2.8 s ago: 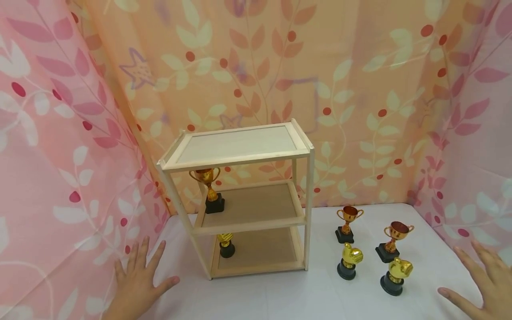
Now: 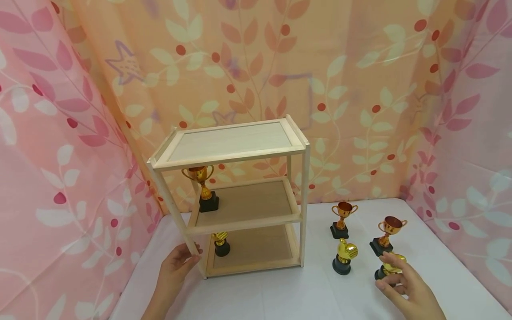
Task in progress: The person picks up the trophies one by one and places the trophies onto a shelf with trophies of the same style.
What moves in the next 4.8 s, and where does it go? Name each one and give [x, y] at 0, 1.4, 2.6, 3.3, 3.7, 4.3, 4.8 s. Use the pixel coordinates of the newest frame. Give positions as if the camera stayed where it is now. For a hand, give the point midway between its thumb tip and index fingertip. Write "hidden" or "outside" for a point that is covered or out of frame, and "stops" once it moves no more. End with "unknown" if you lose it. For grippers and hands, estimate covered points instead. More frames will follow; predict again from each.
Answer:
gold thumbs-up trophy: [344, 257] [344, 257] [343, 256] [344, 257] [341, 257] [334, 260] [323, 265]
right hand: [380, 271] [352, 266] [345, 264] [345, 262] [342, 261] [335, 265] [323, 271]

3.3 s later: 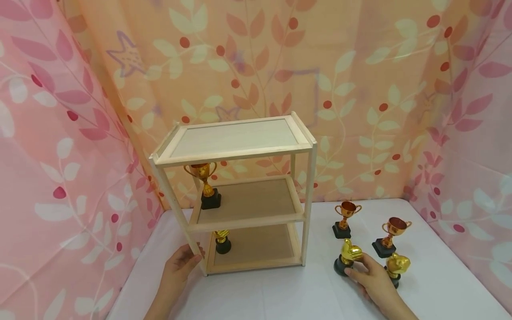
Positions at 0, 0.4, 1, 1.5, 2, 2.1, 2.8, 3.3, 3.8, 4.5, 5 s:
gold thumbs-up trophy: [346, 258] [344, 258] [337, 261] [325, 266] [312, 268] [309, 268] [289, 265] [281, 258] [270, 251] [259, 244] [252, 239]
right hand: [347, 262] [345, 261] [337, 266] [326, 271] [312, 272] [310, 273] [290, 271] [281, 265] [270, 257] [259, 247] [252, 241]

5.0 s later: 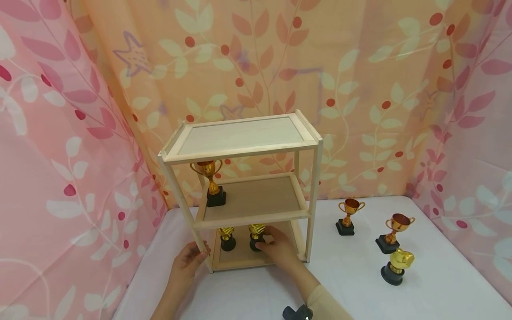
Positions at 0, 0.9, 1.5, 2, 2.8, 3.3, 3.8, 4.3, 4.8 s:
right hand: [256, 238] [252, 235] [252, 237] [256, 235] [267, 242] [272, 252] [289, 259] [313, 257] [340, 237]

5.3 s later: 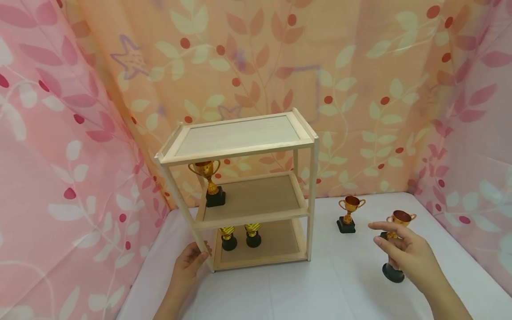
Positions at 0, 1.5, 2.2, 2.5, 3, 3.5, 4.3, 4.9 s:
gold thumbs-up trophy: [394, 268] [394, 268] [398, 263] [398, 263] [398, 259] [382, 244] [342, 249] [307, 251]
right hand: [375, 234] [422, 258] [406, 271] [402, 270] [399, 265] [383, 252] [343, 255] [309, 255]

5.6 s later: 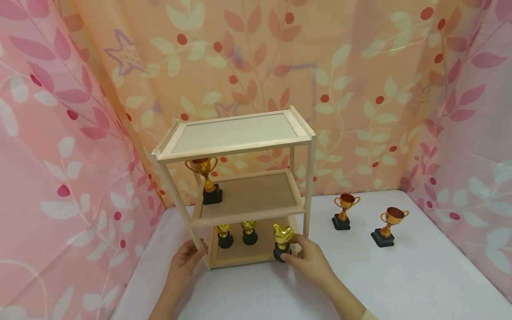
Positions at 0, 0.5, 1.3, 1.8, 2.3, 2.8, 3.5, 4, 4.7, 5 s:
gold thumbs-up trophy: [282, 243] [276, 238] [273, 230] stops
right hand: [283, 250] [275, 244] [273, 233] [274, 228] [273, 229] [272, 230] [276, 233] [277, 241] [288, 253] [303, 257]

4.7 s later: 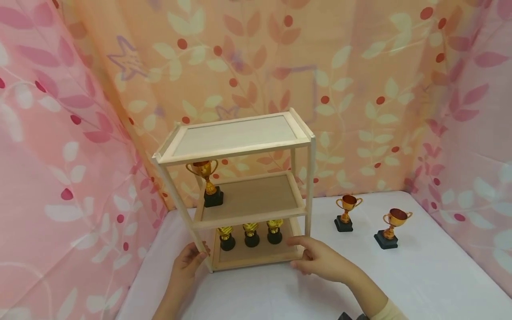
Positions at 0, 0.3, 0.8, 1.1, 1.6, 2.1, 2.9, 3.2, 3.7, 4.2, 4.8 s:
right hand: [289, 255] [304, 259] [323, 242] [330, 236] [338, 232] [346, 228] [349, 220] [347, 221] [345, 223] [346, 222] [348, 213]

